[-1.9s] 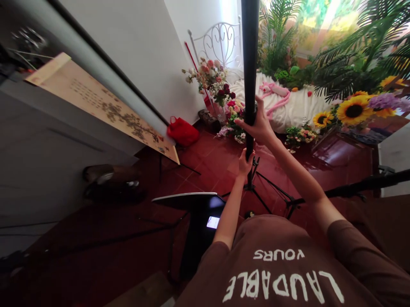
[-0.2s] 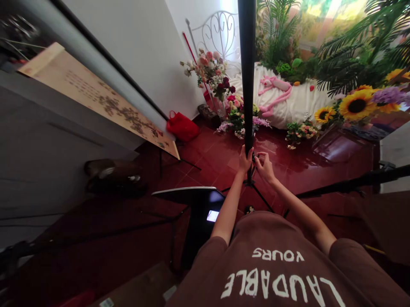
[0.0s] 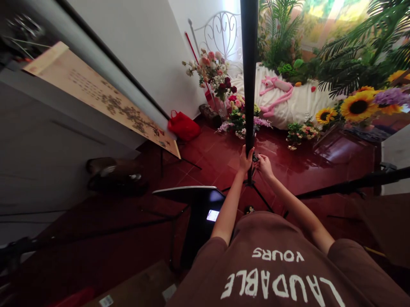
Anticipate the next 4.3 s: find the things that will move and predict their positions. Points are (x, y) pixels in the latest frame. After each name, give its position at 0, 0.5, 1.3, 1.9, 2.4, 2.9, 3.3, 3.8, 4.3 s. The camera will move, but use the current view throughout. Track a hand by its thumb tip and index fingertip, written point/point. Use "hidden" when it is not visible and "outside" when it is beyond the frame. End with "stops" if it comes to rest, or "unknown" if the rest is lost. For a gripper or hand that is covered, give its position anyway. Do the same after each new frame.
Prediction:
black telescopic tripod stand: (356, 184) (356, 184) (356, 184) (379, 169) (378, 170) (377, 169) (376, 169) (386, 172) (387, 170)
left hand: (253, 149)/(252, 145) (252, 148)/(253, 145) (308, 173)/(307, 170) (360, 186)/(360, 183) stops
right hand: (258, 155)/(259, 156) (253, 159)/(257, 159) (328, 200)/(330, 201) (366, 201)/(365, 198) (362, 196)/(362, 194) (363, 198)/(364, 194) (370, 191)/(366, 198) outside (391, 164)/(392, 165)

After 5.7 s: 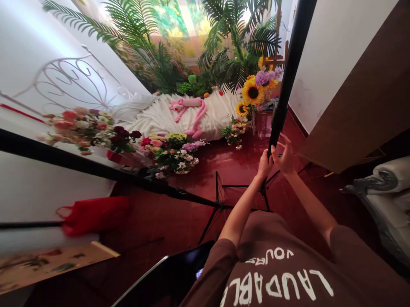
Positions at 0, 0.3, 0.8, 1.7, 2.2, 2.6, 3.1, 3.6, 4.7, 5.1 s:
black telescopic tripod stand: (140, 182) (140, 182) (140, 182) (140, 182) (140, 182) (140, 182) (136, 178) (138, 177) (145, 177) (125, 180)
black telescopic tripod stand: (275, 132) (275, 134) (276, 135) (274, 137) (278, 148) stops
left hand: (273, 155)/(272, 151) (272, 154)/(272, 151) (273, 155)/(272, 151) (266, 162)/(266, 158) (187, 202)/(191, 204) unknown
right hand: (273, 147)/(278, 134) (276, 162)/(274, 157) (280, 158)/(279, 152) (279, 153)/(277, 153) (263, 182)/(262, 182) (243, 183)/(243, 184) (199, 182)/(194, 192) (177, 193)/(181, 203) (146, 198)/(152, 197) (97, 199)/(126, 191)

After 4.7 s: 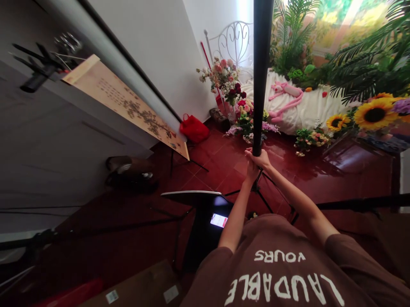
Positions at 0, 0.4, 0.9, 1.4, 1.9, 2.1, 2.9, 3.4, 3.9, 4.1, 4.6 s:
black telescopic tripod stand: (370, 204) (370, 204) (370, 204) (370, 204) (370, 204) (370, 204) (370, 204) (370, 204) (406, 187) (401, 186) (394, 186)
left hand: (259, 158)/(258, 153) (263, 154)/(258, 148) (263, 148)/(260, 154) (263, 146)/(258, 155) (264, 146)/(259, 154) (265, 146)/(260, 154) (259, 159)/(257, 157) (291, 189)/(291, 188) (382, 206)/(380, 199) (383, 205)/(379, 204) (383, 205)/(378, 204)
right hand: (246, 151)/(247, 153) (242, 136)/(251, 142) (255, 148)/(259, 141) (263, 168)/(266, 165) (261, 168)/(266, 165) (262, 167)/(267, 163) (303, 194)/(307, 192) (349, 206)/(349, 209) (389, 220)/(378, 214) (387, 216)/(377, 213) (383, 219)/(378, 215)

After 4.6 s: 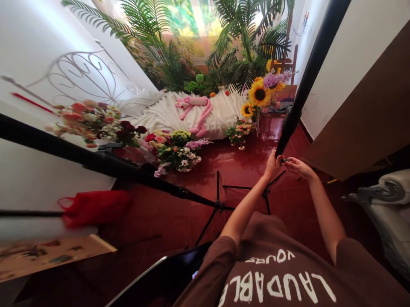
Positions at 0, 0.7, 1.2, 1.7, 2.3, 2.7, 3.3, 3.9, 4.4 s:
right hand: (286, 163)/(286, 162) (285, 165)/(285, 161) (287, 165)/(285, 160) (286, 165)/(288, 160) (290, 150)/(290, 150) (280, 115)/(288, 101) (276, 134)/(279, 128) (277, 156)/(281, 145) (289, 163)/(287, 158)

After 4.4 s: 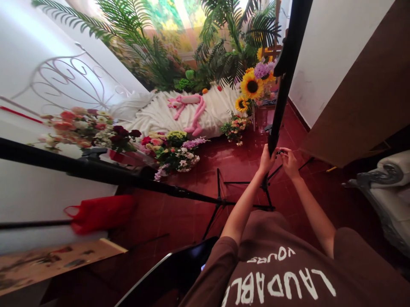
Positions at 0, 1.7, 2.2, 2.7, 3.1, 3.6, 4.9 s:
black telescopic tripod stand: (143, 183) (144, 179) (139, 176) (136, 176) (138, 175) (127, 176) (151, 171)
black telescopic tripod stand: (275, 130) (262, 157) stops
left hand: (277, 149)/(274, 147) (182, 191)/(174, 188) (179, 196)/(167, 190) (160, 193)/(169, 186) (163, 193)/(171, 188) (163, 193)/(171, 188) (168, 192)/(173, 186)
right hand: (282, 154)/(281, 149) (190, 188)/(190, 199) (178, 189)/(181, 187) (173, 191)/(185, 197) (177, 200)/(186, 198) (62, 198)/(53, 164) (160, 200)/(156, 182)

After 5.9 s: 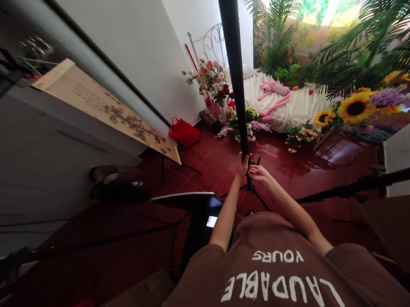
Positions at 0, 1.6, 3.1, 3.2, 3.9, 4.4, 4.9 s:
black telescopic tripod stand: (352, 188) (352, 188) outside (409, 173) outside (408, 176) outside
right hand: (250, 167)/(254, 164) (286, 186)/(288, 185) (356, 196)/(363, 199) (357, 196)/(359, 199) (363, 198)/(367, 194) (352, 178)/(353, 182) (396, 153)/(387, 163)

